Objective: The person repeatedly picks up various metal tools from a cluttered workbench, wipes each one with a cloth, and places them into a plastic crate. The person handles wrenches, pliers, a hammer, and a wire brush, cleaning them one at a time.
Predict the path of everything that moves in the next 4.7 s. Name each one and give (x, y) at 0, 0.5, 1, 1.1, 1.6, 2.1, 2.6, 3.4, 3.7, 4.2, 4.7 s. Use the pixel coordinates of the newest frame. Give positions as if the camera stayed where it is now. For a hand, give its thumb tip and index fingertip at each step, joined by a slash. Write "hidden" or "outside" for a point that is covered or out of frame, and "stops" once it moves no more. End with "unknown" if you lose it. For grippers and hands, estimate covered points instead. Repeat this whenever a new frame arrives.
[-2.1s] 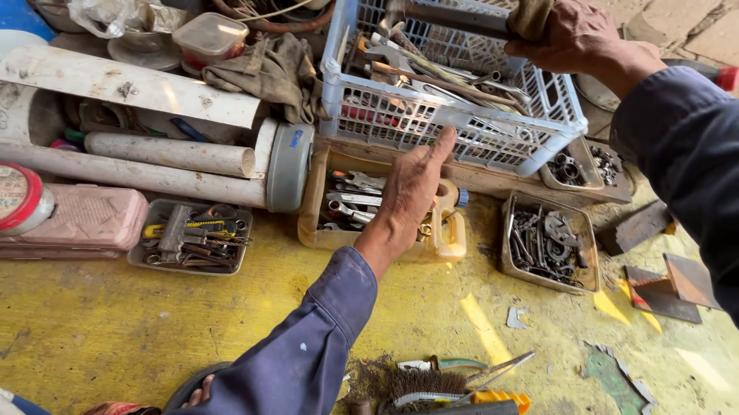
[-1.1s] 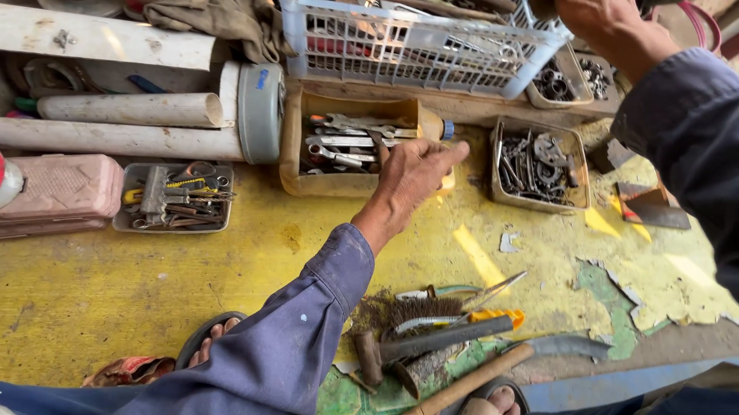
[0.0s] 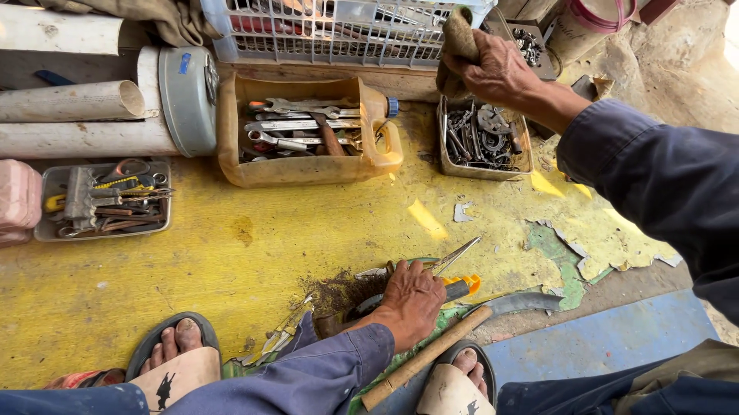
olive-brown wiping cloth: (456, 52) (442, 65) (442, 91) (433, 98) (363, 141) (328, 203) (401, 119) outside outside outside (406, 6)
hammer with gray metal handle: (398, 303) (395, 313) (385, 314) (375, 301) (324, 189) (274, 180) (390, 45) (432, 89) (423, 84) (396, 41) (370, 28)
left hand: (428, 307)/(429, 290) (447, 319)/(430, 291) (429, 264)/(418, 267) (427, 225)/(413, 238) (321, 70)/(310, 91) (260, 11)/(278, 77) (374, 120)/(380, 119) (406, 176)/(388, 165) (419, 169)/(392, 150) (348, 90)/(373, 113) (299, 85)/(355, 89)
right hand: (449, 60)/(454, 56) (436, 72)/(445, 70) (435, 78)/(432, 98) (430, 86)/(425, 106) (356, 140)/(341, 145) (290, 167)/(313, 197) (361, 60)/(366, 82) outside outside outside outside/(351, 34)

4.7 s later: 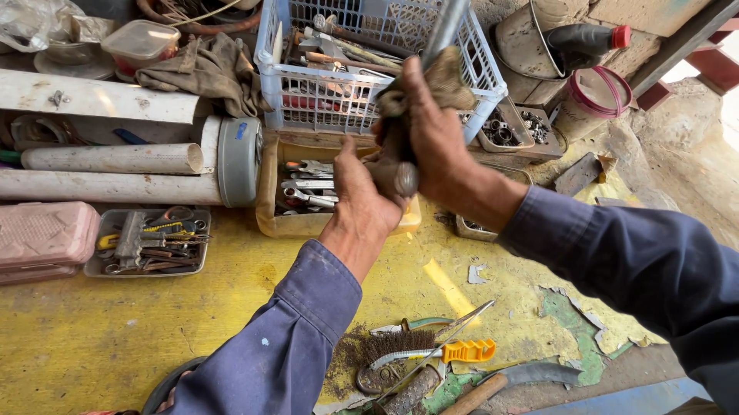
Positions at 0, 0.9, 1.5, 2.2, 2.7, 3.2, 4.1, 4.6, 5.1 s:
olive-brown wiping cloth: (436, 88) (404, 158) (388, 144) (362, 159) (386, 142) (453, 15) (500, 64) (528, 93) (525, 93)
hammer with gray metal handle: (413, 104) (381, 182) (310, 130) (268, 129) (310, 105) outside hidden hidden hidden
thin hooked metal rod: (433, 349) (433, 349) (433, 349) (433, 349) (433, 349) (433, 349) (433, 349) (433, 349) (458, 320)
left hand: (345, 140)/(390, 144) (349, 89)/(344, 89) (281, 80)/(307, 109) (275, 93)/(294, 116) (309, 68)/(327, 76) (338, 60)/(359, 85) (417, 219)/(406, 226) (428, 352)/(433, 346) (442, 342)/(438, 340)
right hand: (412, 70)/(393, 105) (391, 144)/(379, 190) (409, 121)/(359, 150) (357, 175)/(350, 158) (377, 153)/(372, 131) (442, 27)/(450, 11) (485, 44)/(486, 56) (540, 61)/(535, 80) (538, 57)/(523, 78)

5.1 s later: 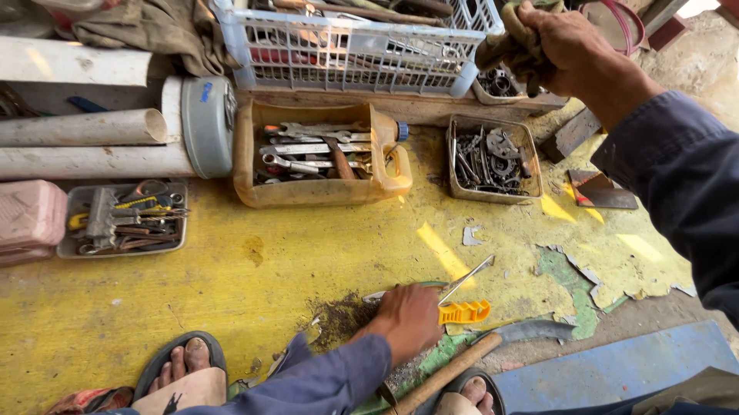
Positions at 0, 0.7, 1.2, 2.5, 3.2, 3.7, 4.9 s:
olive-brown wiping cloth: (513, 48) (432, 40) (382, 105) (407, 136) (392, 35) (305, 116) (359, 118)
thin hooked metal rod: (445, 295) (436, 154) (460, 162) (383, 119) (362, 60) (303, 89) (362, 107)
left hand: (426, 322)/(421, 320) (439, 183)/(431, 196) (357, 60)/(357, 56) (350, 116)/(347, 116) (334, 99)/(334, 111) (285, 51)/(294, 61) (351, 115)/(340, 127)
right hand: (527, 4)/(511, 30) outside/(435, 18) (388, 54)/(401, 94) (415, 127)/(430, 142) outside/(396, 10) (347, 62)/(359, 121) (380, 109)/(378, 95)

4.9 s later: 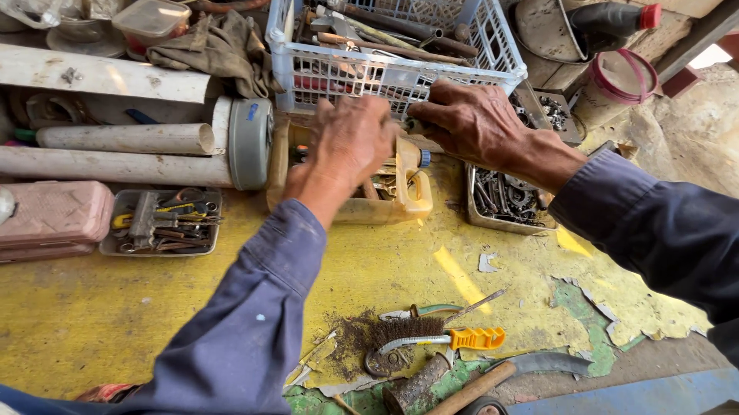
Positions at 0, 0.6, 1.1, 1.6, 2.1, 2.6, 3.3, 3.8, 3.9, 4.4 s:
olive-brown wiping cloth: (416, 124) (435, 135) (398, 228) (376, 214) (375, 219) (387, 263) stops
thin hooked metal rod: (400, 124) (358, 173) (340, 183) (317, 179) (325, 177) (338, 172) (336, 174) (328, 142) (331, 137) (337, 144)
green-handled pliers: (417, 311) (417, 311) (417, 311) (417, 311) (417, 311) (417, 311) (408, 310) (404, 156) (400, 139) (401, 123)
left hand: (392, 129)/(381, 139) (376, 135)/(380, 146) (348, 124)/(350, 132) (321, 114)/(325, 125) (337, 125)/(340, 139) (353, 129)/(354, 147) (359, 130)/(365, 136) (343, 102)/(354, 108) (346, 102)/(360, 111) (358, 114)/(363, 121)
right hand: (419, 125)/(418, 114) (430, 145)/(434, 152) (396, 246)/(408, 244) (393, 244)/(403, 248) (404, 238)/(407, 232) (437, 293)/(437, 289) (427, 299)/(421, 301) (435, 169)/(419, 177) (433, 146)/(411, 158) (425, 124)/(380, 128)

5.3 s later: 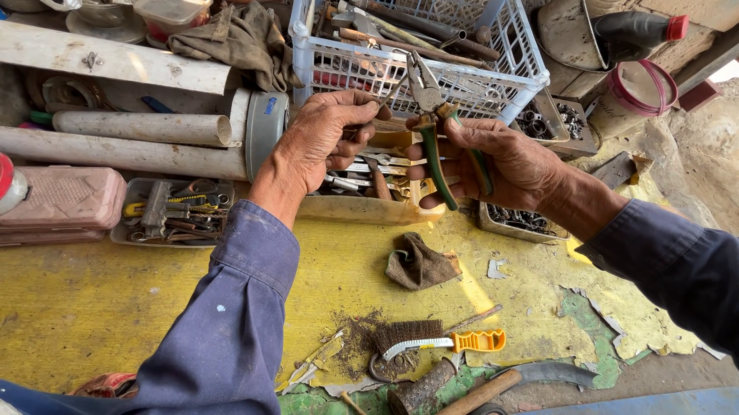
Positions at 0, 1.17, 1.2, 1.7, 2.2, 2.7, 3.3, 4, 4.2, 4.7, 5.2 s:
thin hooked metal rod: (358, 129) (352, 138) (353, 137) (347, 132) (357, 146) (371, 145) (364, 154) (356, 182) stops
green-handled pliers: (434, 119) (447, 138) (449, 141) (459, 142) (462, 144) (476, 136) (466, 197) (411, 281) stops
left hand: (373, 105)/(376, 112) (375, 116)/(376, 127) (374, 117)/(375, 128) (452, 149)/(405, 139) (457, 145)/(415, 141) (429, 132)/(414, 135) (395, 100)/(393, 108) (377, 101)/(380, 110) (375, 102)/(380, 111) stops
right hand: (456, 122)/(414, 124) (443, 154)/(447, 182) (441, 160)/(449, 185) (435, 173)/(453, 179) (427, 173)/(449, 187) (455, 168)/(469, 187) (457, 218)/(442, 230) (414, 291)/(426, 285) (413, 294)/(427, 285) (417, 283)/(424, 280) (420, 288)/(423, 280)

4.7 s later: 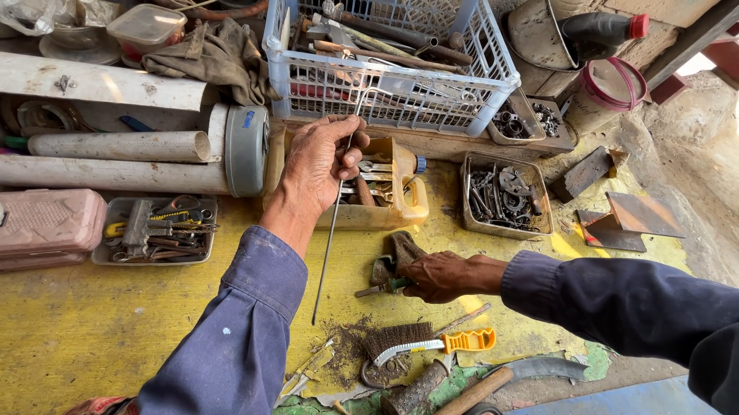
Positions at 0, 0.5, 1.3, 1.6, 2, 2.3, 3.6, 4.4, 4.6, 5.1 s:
thin hooked metal rod: (339, 193) (339, 194) (339, 192) (340, 188) (324, 179) (316, 175) (313, 174) (310, 170) stops
green-handled pliers: (393, 286) (393, 287) (394, 290) (394, 289) (391, 280) (392, 281) (384, 270) (404, 29) (391, 31) hidden
left hand: (353, 119)/(357, 126) (354, 118)/(357, 129) (354, 117)/(360, 127) (348, 114)/(354, 121) (290, 94)/(298, 98) (266, 94)/(276, 95) (270, 89)/(279, 95) (292, 90)/(296, 97) (301, 88)/(305, 97) (294, 88)/(296, 94)
right hand: (404, 291)/(411, 287) (407, 296)/(410, 288) (412, 303)/(408, 287) (411, 298)/(406, 286) (404, 284)/(405, 280) (405, 285)/(405, 281) (400, 275)/(409, 282) (414, 39)/(414, 23) (406, 41)/(400, 22) (387, 55)/(387, 61)

